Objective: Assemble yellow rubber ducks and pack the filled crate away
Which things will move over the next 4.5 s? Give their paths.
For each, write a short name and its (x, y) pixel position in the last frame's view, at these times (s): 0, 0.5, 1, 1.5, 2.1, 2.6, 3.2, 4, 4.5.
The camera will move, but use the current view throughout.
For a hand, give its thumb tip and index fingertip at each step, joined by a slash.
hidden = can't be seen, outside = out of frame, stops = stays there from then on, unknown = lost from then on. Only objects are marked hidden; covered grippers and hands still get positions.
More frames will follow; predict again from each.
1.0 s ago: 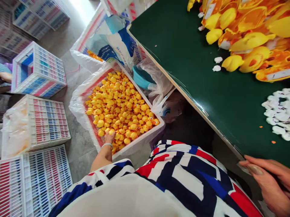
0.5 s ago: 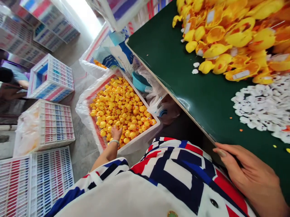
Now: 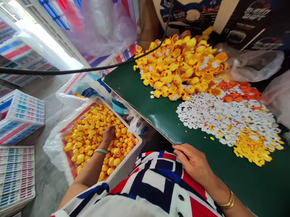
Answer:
yellow duck half shell with white label: hidden (162, 93) (195, 124) (213, 128) (214, 135) (216, 139) (207, 151) (196, 142) (189, 136)
orange duck beak: hidden hidden hidden hidden hidden (245, 135) (227, 136) (207, 137) (200, 132)
left hand: (116, 126)/(116, 125) (161, 96)/(160, 90) (191, 112)/(190, 121) (223, 117)/(221, 116) (229, 125)/(226, 126) (236, 137)/(229, 129) (226, 157)/(219, 154) (213, 142)/(210, 136) (204, 134)/(197, 130)
right hand: (177, 151)/(172, 148) (177, 154)/(174, 150) (200, 132)/(206, 115) (240, 145)/(230, 140) (229, 96)/(228, 97) (255, 128)/(243, 133) (225, 154)/(221, 157) (207, 127)/(206, 130) (216, 133)/(210, 133)

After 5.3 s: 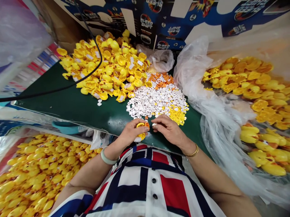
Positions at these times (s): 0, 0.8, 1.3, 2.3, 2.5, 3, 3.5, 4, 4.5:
yellow duck half shell with white label: (140, 132) (144, 129) (147, 134) (148, 135) (147, 147) (147, 130) (152, 123) (158, 120) (160, 122)
orange duck beak: (147, 125) (150, 128) (154, 125) (155, 131) (155, 141) (155, 124) (157, 117) (164, 113) (166, 115)
left hand: (149, 128)/(147, 124) (152, 132)/(151, 128) (154, 125)/(152, 124) (151, 126)/(154, 124) (152, 136)/(158, 134) (149, 121)/(155, 116) (153, 114)/(155, 112) (161, 110)/(161, 109) (163, 112)/(163, 110)
right hand: (155, 126)/(152, 125) (155, 127)/(153, 128) (155, 129)/(154, 119) (157, 136)/(154, 125) (156, 144)/(151, 132) (159, 124)/(159, 125) (157, 137)/(152, 135) (184, 114)/(178, 112) unknown

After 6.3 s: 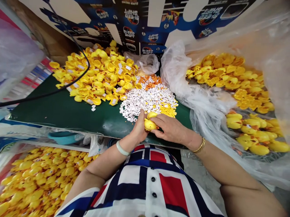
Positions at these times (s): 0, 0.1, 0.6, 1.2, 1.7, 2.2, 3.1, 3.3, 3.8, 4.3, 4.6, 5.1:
yellow duck half shell with white label: (148, 126) (148, 126) (149, 128) (148, 125) (145, 124) (142, 132) hidden hidden hidden hidden hidden hidden
plain yellow duck half shell: (151, 122) (151, 122) (151, 124) (150, 122) (147, 123) (145, 130) hidden hidden hidden hidden hidden hidden
yellow duck half shell with white label: hidden hidden hidden hidden hidden hidden (122, 95) (133, 98) (139, 115) (133, 112) (135, 123) (138, 125)
yellow duck half shell with white label: hidden hidden hidden hidden hidden hidden (126, 88) (132, 91) stops
left hand: (142, 108)/(154, 114) (143, 108)/(154, 114) (153, 119)/(155, 115) (151, 129)/(149, 116) (144, 116)/(144, 110) (145, 117)/(144, 123) (118, 112)/(121, 112) (125, 100)/(133, 104) (141, 112)/(144, 110) (137, 112)/(136, 103) (134, 111)/(140, 110) (146, 116)/(144, 106)
right hand: (154, 129)/(149, 122) (154, 129)/(150, 124) (152, 134)/(151, 124) (148, 129)/(149, 119) (144, 130)/(150, 120) (137, 137)/(146, 128) (126, 99)/(128, 101) (139, 103)/(138, 104) (147, 107)/(141, 106) (147, 90)/(147, 90) (147, 106)/(149, 105) (151, 111)/(150, 110)

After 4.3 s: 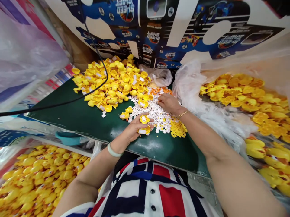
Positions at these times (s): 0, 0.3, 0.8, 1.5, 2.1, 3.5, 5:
yellow duck half shell with white label: (144, 125) (145, 137) (148, 140) (152, 144) (154, 147) (155, 145) (155, 151)
orange duck beak: hidden (159, 120) (162, 124) (159, 137) (161, 139) (163, 142) (162, 144)
left hand: (149, 126)/(148, 115) (146, 125)/(151, 124) (157, 131)/(155, 120) (161, 138)/(160, 134) (161, 140)/(160, 137) (156, 129)/(159, 136) (158, 139)/(162, 140)
right hand: (159, 103)/(158, 103) (158, 120)/(161, 120) (162, 126)/(161, 125) (159, 140)/(159, 134) (167, 137)/(165, 135) (165, 146)/(162, 140) (162, 150)/(159, 139)

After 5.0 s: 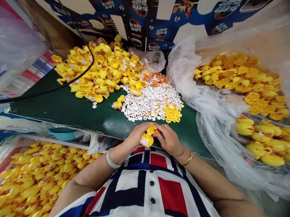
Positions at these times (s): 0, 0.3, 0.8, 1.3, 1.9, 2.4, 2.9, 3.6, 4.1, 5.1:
yellow duck half shell with white label: (148, 136) (146, 138) (145, 137) (126, 130) (127, 123) (134, 121) (133, 125) (136, 121) (144, 120) (152, 119)
orange duck beak: (155, 128) (156, 132) (153, 131) (131, 122) (132, 115) (139, 114) (138, 117) (140, 113) (147, 114) (157, 112)
left hand: (151, 124)/(156, 125) (151, 126)/(153, 127) (149, 126)/(153, 126) (127, 119)/(132, 114) (122, 111)/(130, 110) (130, 109)/(138, 109) (130, 113)/(136, 112) (132, 108)/(138, 108) (144, 108)/(146, 111) (154, 108)/(151, 107)
right hand: (155, 135)/(153, 124) (154, 136)/(151, 126) (153, 135)/(149, 126) (149, 119)/(147, 120) (156, 117)/(154, 118) (154, 126)/(152, 124) (152, 115)/(150, 116) (149, 128)/(146, 127) (152, 134)/(146, 130) (238, 90)/(250, 89)

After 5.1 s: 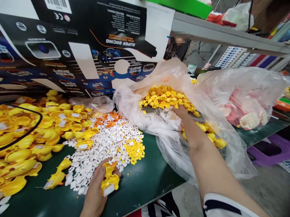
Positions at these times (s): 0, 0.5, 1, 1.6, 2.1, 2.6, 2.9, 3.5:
yellow duck half shell with white label: (110, 179) (110, 181) (103, 188) (101, 195) (101, 198) (105, 207) (106, 208) outside
orange duck beak: (115, 165) (115, 166) (107, 173) (107, 177) (106, 181) hidden hidden hidden
plain yellow duck half shell: hidden (154, 109) (151, 139) (140, 180) (136, 186) (107, 203) (109, 199) (111, 201)
plain yellow duck half shell: hidden (161, 123) (158, 131) (151, 145) stops
left hand: (107, 165)/(109, 159) (106, 168)/(111, 160) (95, 178)/(103, 165) (92, 179)/(105, 171) (88, 180)/(105, 173) (91, 180)/(113, 180) (92, 183)/(113, 179) (115, 215)/(114, 179)
right hand: (172, 109)/(178, 106) (147, 114)/(147, 109) (152, 137)/(150, 125) (152, 182)/(138, 176) (140, 201)/(133, 190) outside/(103, 209) outside/(108, 208) (117, 210)/(115, 188)

